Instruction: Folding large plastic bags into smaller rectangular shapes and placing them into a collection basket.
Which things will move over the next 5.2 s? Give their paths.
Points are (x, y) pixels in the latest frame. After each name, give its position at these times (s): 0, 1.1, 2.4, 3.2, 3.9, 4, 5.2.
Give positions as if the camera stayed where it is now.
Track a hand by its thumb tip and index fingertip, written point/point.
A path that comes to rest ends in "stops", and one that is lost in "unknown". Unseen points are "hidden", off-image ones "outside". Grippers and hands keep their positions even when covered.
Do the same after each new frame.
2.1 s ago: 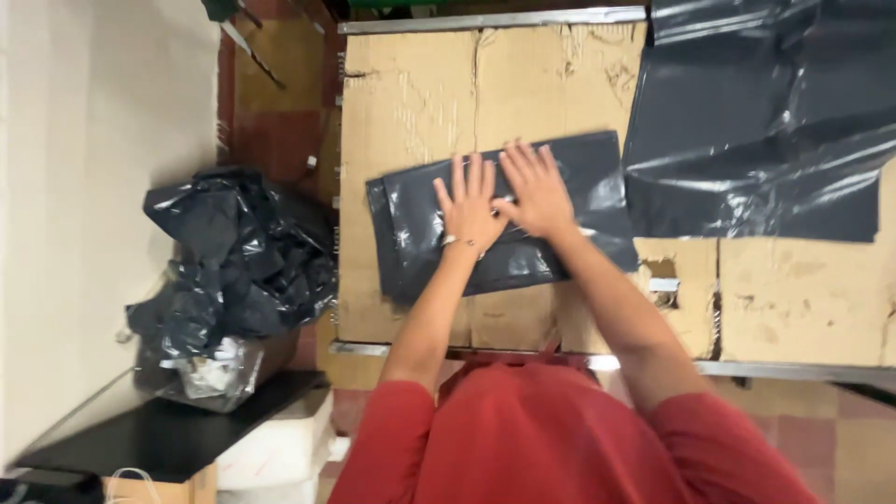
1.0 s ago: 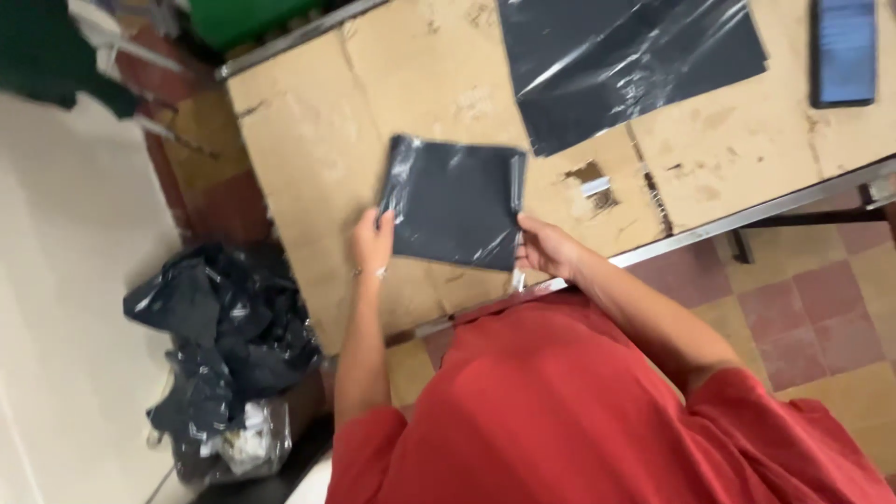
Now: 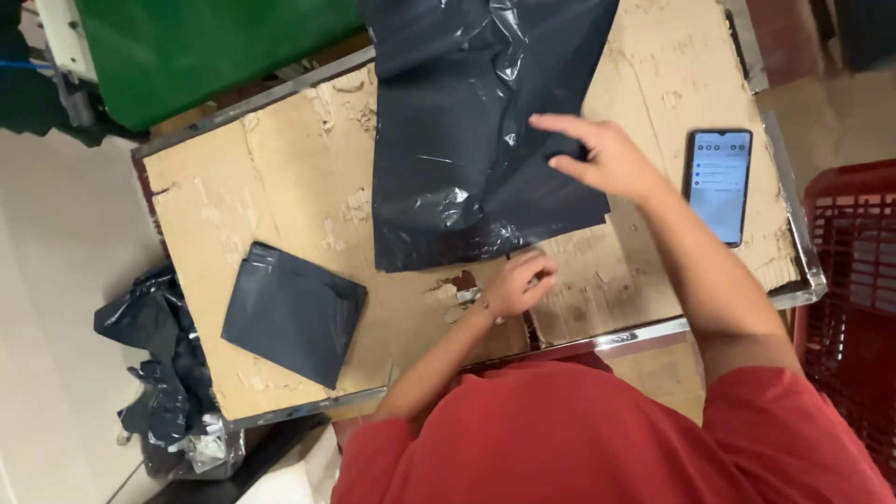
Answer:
black plastic bag: (487, 126) (503, 481) (494, 142) (502, 232) (517, 242) (552, 259) (370, 311)
left hand: (558, 279)/(558, 270) outside (511, 166)/(498, 147) (373, 165)/(400, 160) (516, 340)/(506, 330) (538, 290)/(532, 288) (328, 317)/(309, 309)
right hand: (554, 157)/(540, 115) (834, 433)/(815, 381) (555, 49)/(591, 34) (601, 237)/(603, 230) (513, 337)/(495, 299) (534, 349)/(518, 321) (474, 293)/(474, 264)

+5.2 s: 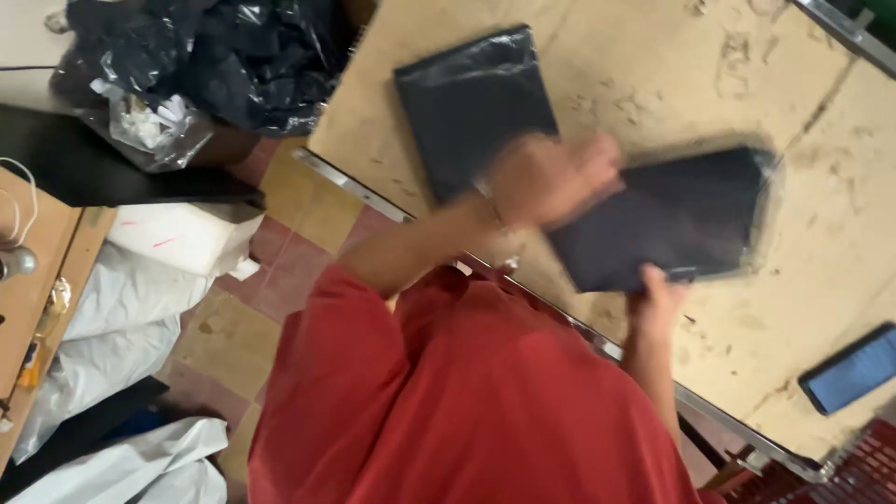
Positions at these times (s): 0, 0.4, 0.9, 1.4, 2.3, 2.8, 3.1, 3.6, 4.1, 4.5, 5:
black plastic bag: (661, 220) (474, 121) (496, 116) (766, 443) outside outside outside hidden hidden hidden hidden
black plastic bag: hidden hidden hidden hidden hidden hidden hidden hidden outside outside (509, 100)
black plastic bag: hidden hidden hidden hidden hidden hidden hidden hidden outside outside (721, 231)
left hand: (618, 185)/(609, 160) (452, 45)/(440, 45) (493, 75)/(475, 34) (754, 399)/(801, 363) (849, 500)/(839, 484) (831, 467)/(816, 454) outside (714, 5)/(697, 25) outside outside/(542, 11) (440, 189)/(435, 181)
right hand: (648, 270)/(661, 247) (502, 192)/(527, 184) (425, 229)/(431, 188) (701, 391)/(722, 372) outside outside outside (850, 202)/(834, 188) outside/(853, 51) (785, 214)/(752, 195) (555, 208)/(573, 198)

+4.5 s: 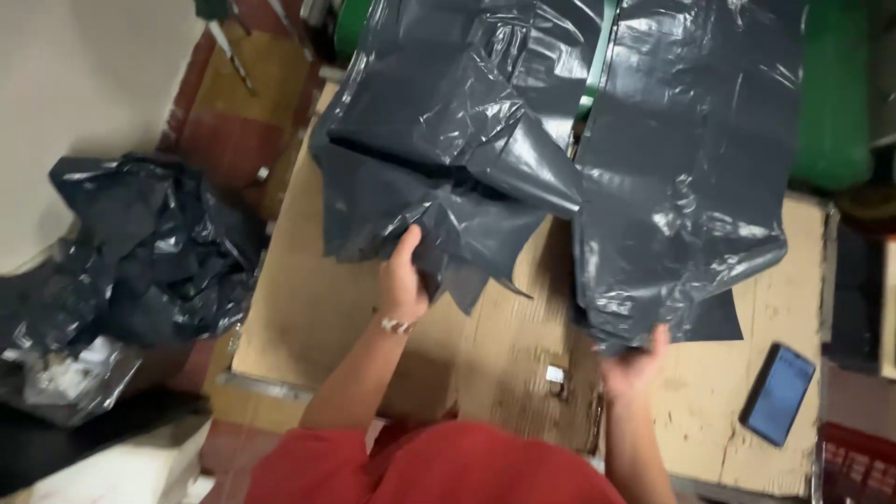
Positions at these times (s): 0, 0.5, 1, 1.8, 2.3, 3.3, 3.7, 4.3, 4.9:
black plastic bag: (448, 147) (422, 282) (404, 325) (393, 324) (399, 305) (393, 303) (402, 340) (410, 322) (454, 194)
black plastic bag: (683, 168) (639, 291) stops
left hand: (420, 221)/(419, 222) (383, 382)/(376, 375) (444, 298)/(458, 291) (380, 338)/(386, 330) (342, 366)/(341, 367) (349, 432)/(346, 362) (285, 406)/(303, 389) (243, 305)/(251, 283) (364, 176)/(344, 167)
right hand: (663, 311)/(635, 298) (491, 352)/(503, 336) (490, 392)/(491, 370) (499, 376)/(504, 370) (478, 342)/(517, 336) (463, 334)/(471, 319) (509, 377)/(549, 349) (581, 362)/(582, 349) (542, 157)/(563, 146)

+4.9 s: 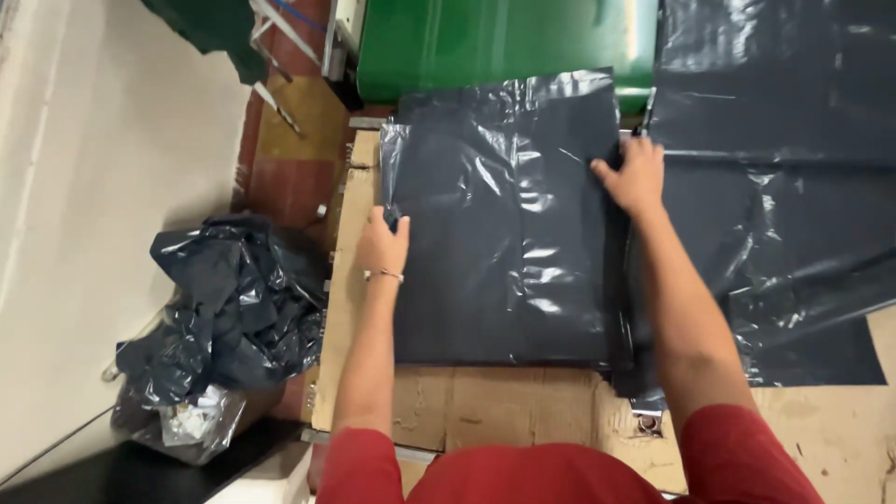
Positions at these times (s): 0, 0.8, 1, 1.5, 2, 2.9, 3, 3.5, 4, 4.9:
black plastic bag: (504, 224) (504, 247) (490, 289) (489, 295) (490, 303) (531, 348) (532, 349) (441, 344) stops
black plastic bag: (770, 196) (770, 196) (770, 196) (770, 196) (770, 196) (770, 196) (770, 196) (770, 196) (745, 273) (654, 280)
left hand: (411, 221)/(390, 216) (396, 192)/(456, 198) (359, 222)/(412, 220) (390, 342)/(405, 315) (405, 371)/(397, 361) (465, 324)/(453, 320) (464, 324)/(450, 321) (538, 314)/(527, 286) (716, 418)/(705, 390) (528, 280)/(553, 276)
right hand: (595, 165)/(618, 149) (591, 204)/(594, 196) (604, 292)/(602, 281) (590, 350)/(584, 311) (599, 368)/(587, 363) (566, 387)/(546, 383) (565, 390)/(545, 390) (817, 389)/(816, 386) outside (889, 448)/(895, 435)

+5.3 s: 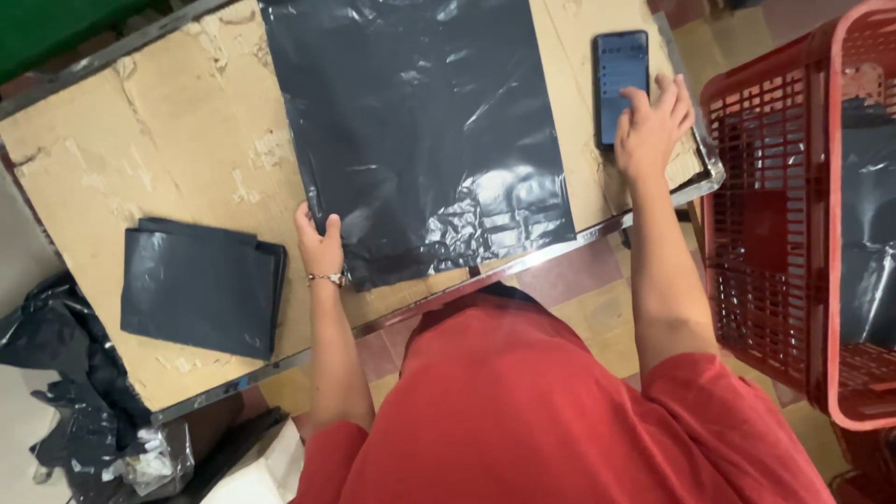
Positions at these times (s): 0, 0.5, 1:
black plastic bag: (420, 140) (427, 145) (455, 288)
left hand: (332, 218)/(310, 203) (356, 228)/(351, 201) (363, 487)/(407, 441)
right hand: (632, 108)/(623, 94) (415, 328)/(410, 313) (639, 361)/(640, 331)

